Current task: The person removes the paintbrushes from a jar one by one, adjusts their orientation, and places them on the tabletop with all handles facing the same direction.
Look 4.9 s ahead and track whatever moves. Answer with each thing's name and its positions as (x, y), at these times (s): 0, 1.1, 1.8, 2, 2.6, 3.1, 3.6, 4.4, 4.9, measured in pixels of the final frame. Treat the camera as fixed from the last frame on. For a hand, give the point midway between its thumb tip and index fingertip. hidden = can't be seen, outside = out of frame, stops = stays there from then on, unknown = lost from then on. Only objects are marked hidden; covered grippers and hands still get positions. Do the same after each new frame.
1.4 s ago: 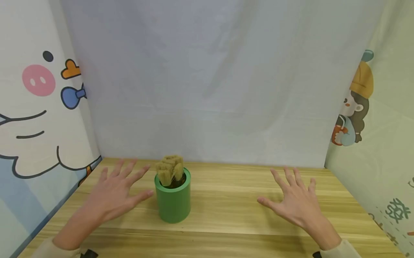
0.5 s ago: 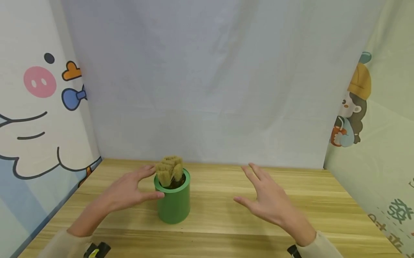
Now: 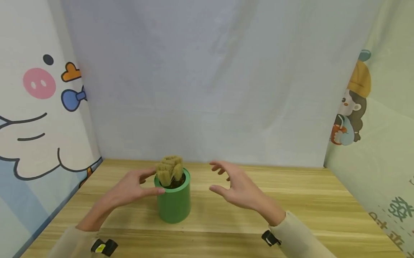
narrow orange-handled paintbrush: hidden hidden hidden (182, 170) (182, 171) (182, 167) (190, 148) (217, 166) (219, 189)
right hand: (206, 172) (177, 168) (175, 168) (177, 165) (178, 164) (180, 153) (192, 128) (216, 144) (217, 164)

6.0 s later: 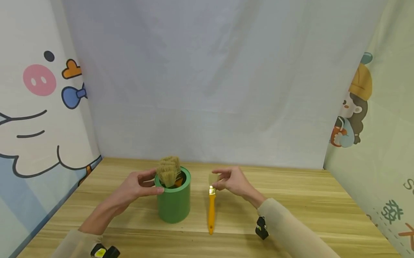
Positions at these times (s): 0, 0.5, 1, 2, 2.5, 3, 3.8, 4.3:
narrow orange-handled paintbrush: (212, 202) (212, 206) (212, 208) (214, 210) (214, 211) (214, 218) stops
right hand: (210, 176) (209, 180) (209, 183) (210, 186) (210, 185) (212, 180) (195, 179) (176, 179)

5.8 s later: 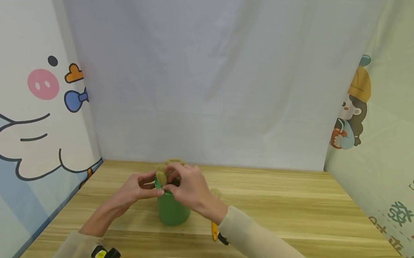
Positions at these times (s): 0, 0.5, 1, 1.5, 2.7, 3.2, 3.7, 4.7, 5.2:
narrow orange-handled paintbrush: hidden hidden (173, 181) (175, 180) (177, 164) (188, 152) (211, 168) (230, 204) (230, 211)
right hand: (163, 177) (166, 175) (175, 174) (171, 177) (176, 144) (188, 131) (209, 145) (224, 176) (226, 182)

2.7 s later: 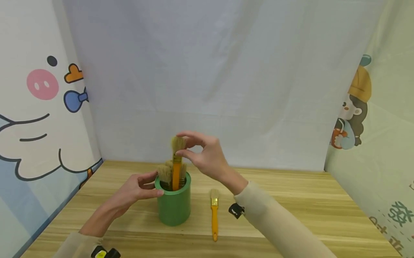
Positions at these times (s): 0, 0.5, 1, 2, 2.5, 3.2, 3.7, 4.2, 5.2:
narrow orange-handled paintbrush: (177, 164) (188, 153) (211, 168) (230, 204) (230, 211) (228, 215) (228, 216) (228, 216) (229, 220)
right hand: (175, 145) (188, 131) (209, 146) (224, 176) (226, 183) (223, 188) (222, 191) (222, 190) (213, 187)

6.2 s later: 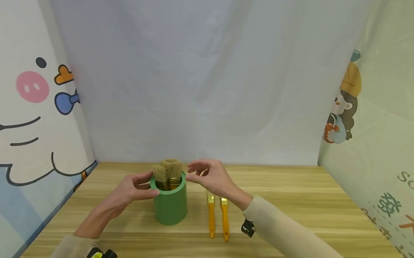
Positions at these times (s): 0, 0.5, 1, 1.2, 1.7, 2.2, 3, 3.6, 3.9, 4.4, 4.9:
wide orange-handled paintbrush: (175, 176) (175, 176) (175, 176) (175, 175) (174, 176) (175, 174) (175, 169) (178, 162) (181, 155) (189, 153) (198, 170)
right hand: (185, 170) (180, 168) (176, 165) (173, 167) (171, 169) (174, 167) (175, 156) (178, 144) (182, 135) (190, 133) (197, 148)

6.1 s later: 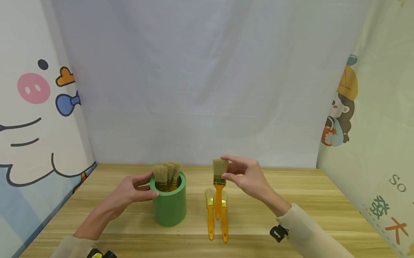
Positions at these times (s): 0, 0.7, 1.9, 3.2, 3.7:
wide orange-handled paintbrush: (219, 188) (235, 196) (241, 213) (240, 216) (239, 216)
right hand: (217, 165) (232, 171) (235, 186) (234, 191) (233, 191)

